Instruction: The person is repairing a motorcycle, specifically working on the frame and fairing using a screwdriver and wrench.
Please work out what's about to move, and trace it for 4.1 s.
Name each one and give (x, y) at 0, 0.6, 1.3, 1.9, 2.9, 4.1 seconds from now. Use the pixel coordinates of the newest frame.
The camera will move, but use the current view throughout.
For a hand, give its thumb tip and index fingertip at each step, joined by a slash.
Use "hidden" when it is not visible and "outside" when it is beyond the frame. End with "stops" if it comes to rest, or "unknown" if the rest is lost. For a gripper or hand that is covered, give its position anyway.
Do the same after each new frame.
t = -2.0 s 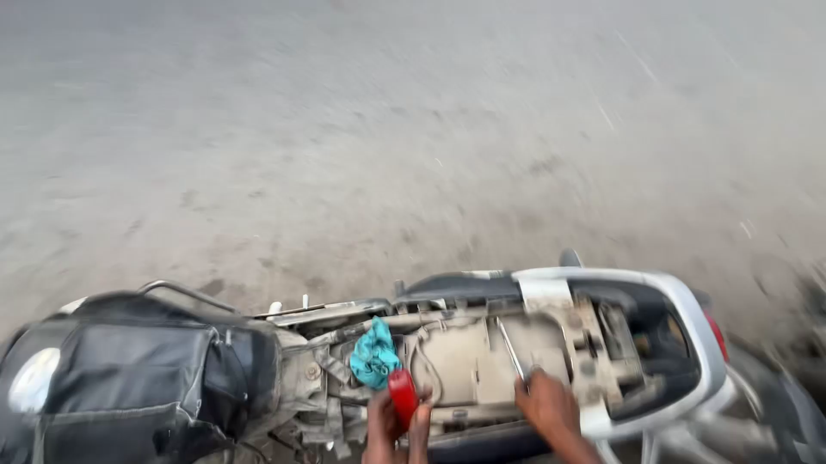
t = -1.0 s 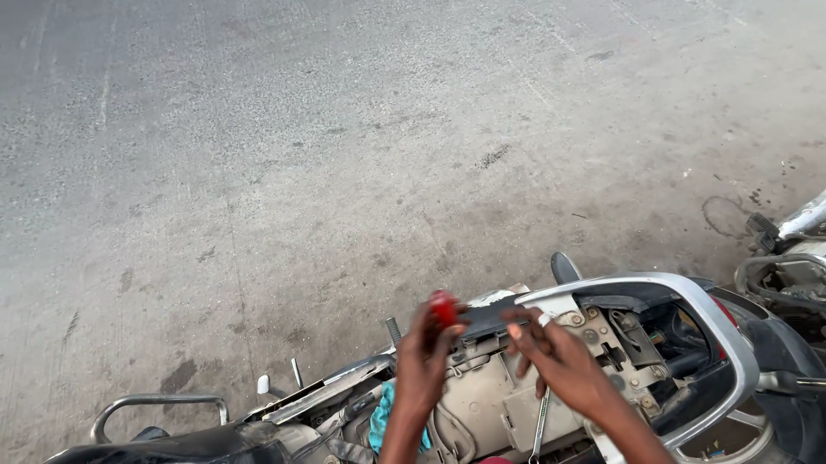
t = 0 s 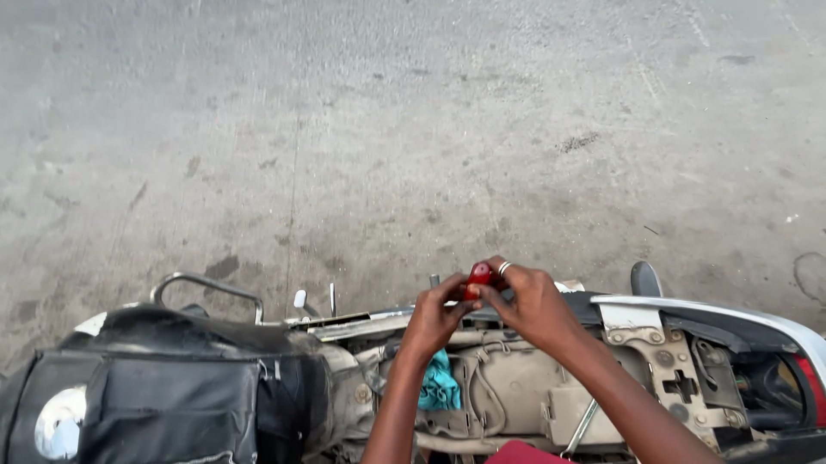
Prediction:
left hand: (475, 305)/(474, 282) (472, 303)/(472, 280) (469, 310)/(466, 288) (472, 314)/(471, 288) (465, 327)/(447, 301) (469, 291)/(459, 278)
right hand: (481, 290)/(482, 271) (472, 288)/(473, 269) (469, 300)/(466, 275) (475, 303)/(470, 279) (430, 337)/(430, 340) (452, 305)/(457, 312)

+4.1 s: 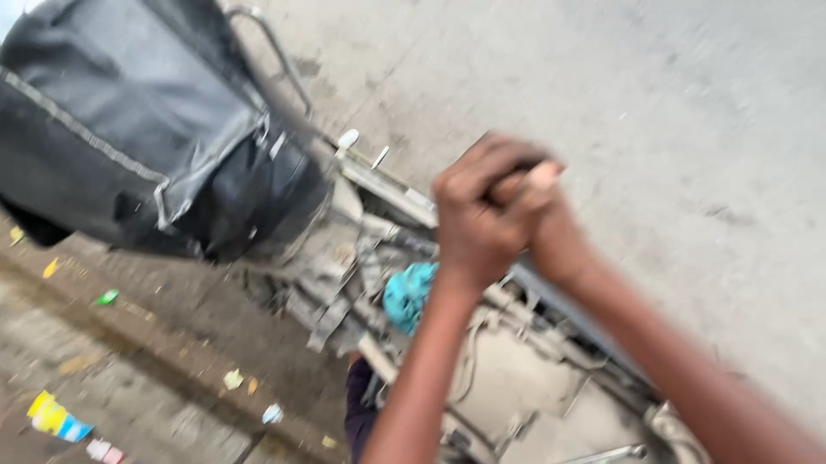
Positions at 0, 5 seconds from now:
left hand: (557, 164)/(547, 155) (596, 219)/(601, 219)
right hand: (502, 191)/(498, 207) (482, 272)/(475, 248)

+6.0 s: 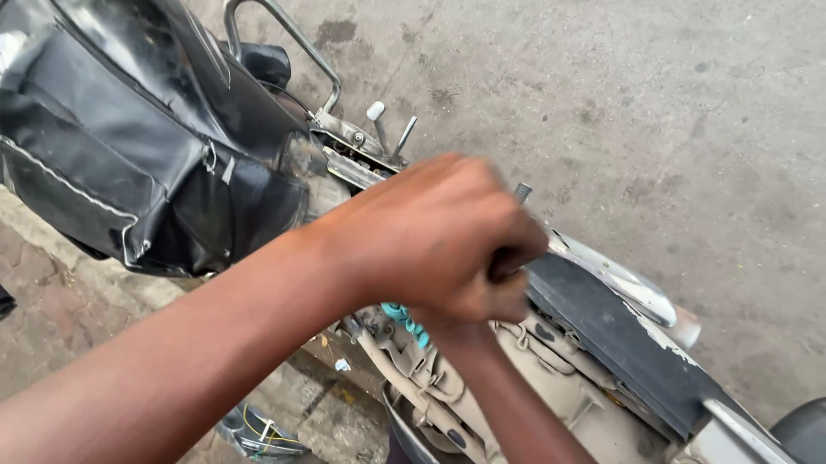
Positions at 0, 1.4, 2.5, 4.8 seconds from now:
left hand: (499, 274)/(484, 278) (509, 225)/(488, 137) (534, 252)/(566, 173) (391, 325)/(444, 292)
right hand: (398, 269)/(423, 229) (589, 237)/(505, 202) (377, 209)/(410, 250) unknown

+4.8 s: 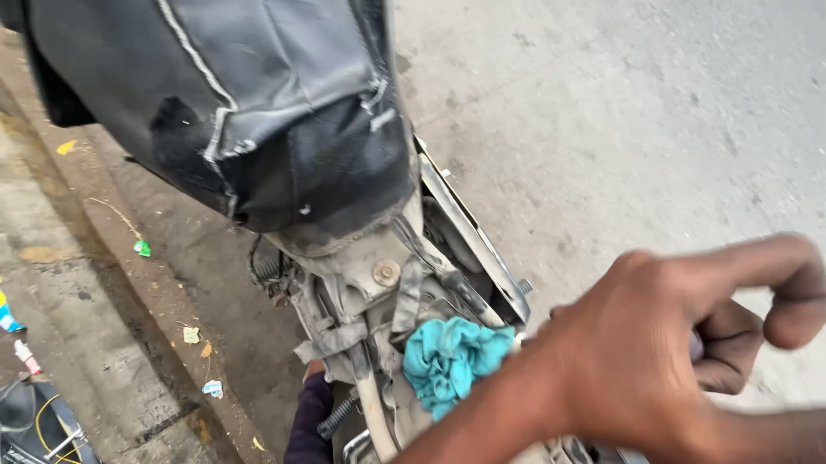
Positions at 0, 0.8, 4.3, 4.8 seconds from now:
left hand: outside/(753, 390) (739, 333)/(711, 406) unknown

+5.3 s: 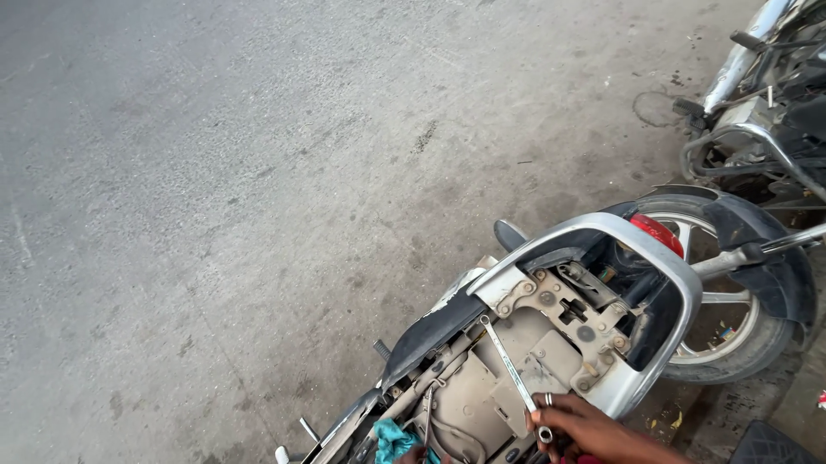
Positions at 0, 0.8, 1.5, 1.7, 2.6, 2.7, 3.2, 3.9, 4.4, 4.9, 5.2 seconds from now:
silver ring wrench: (515, 376) (518, 374) (520, 372) (508, 358) (428, 373) (420, 375) (436, 366) (416, 368) hidden hidden hidden
right hand: (535, 416)/(531, 430) (485, 388)/(486, 411) (506, 343)/(498, 349) (499, 340)/(487, 350) (451, 343)/(446, 343) (451, 345)/(440, 345) (454, 343)/(453, 342) (468, 342)/(443, 338) (464, 344)/(429, 346) (431, 338)/(427, 364) (473, 275)/(474, 310)

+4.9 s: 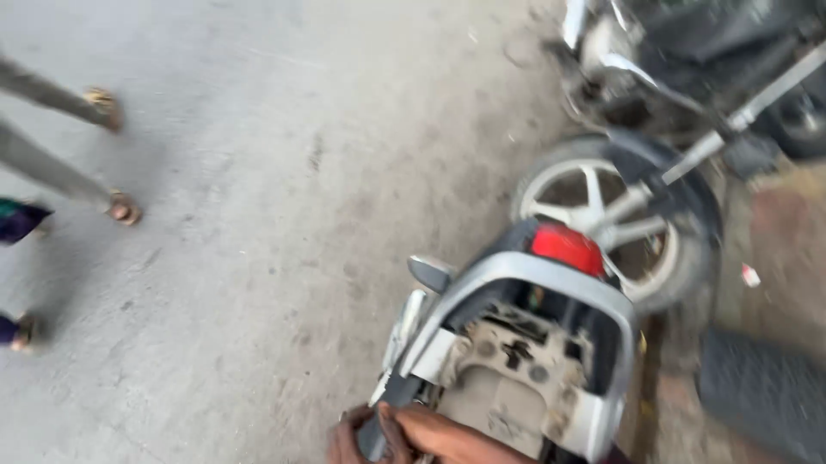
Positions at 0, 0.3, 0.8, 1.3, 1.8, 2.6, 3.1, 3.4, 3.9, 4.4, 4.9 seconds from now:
left hand: (383, 405)/(369, 408) (396, 391)/(368, 396) (401, 383)/(377, 371) (444, 388)/(399, 397) (437, 357)/(401, 369) (414, 357)/(392, 359) (399, 344)/(387, 347) (398, 337)/(388, 344) (403, 333)/(393, 338) (393, 338)/(369, 347) (395, 332)/(372, 344)
right hand: (386, 404)/(393, 431) (396, 338)/(414, 366) (346, 455)/(380, 431) (373, 402)/(408, 379) (375, 412)/(411, 386) (350, 379)/(390, 352) (390, 309)/(407, 293) (414, 310)/(424, 294) (431, 374)/(439, 355) (362, 363)/(376, 335) (363, 382)/(374, 342)

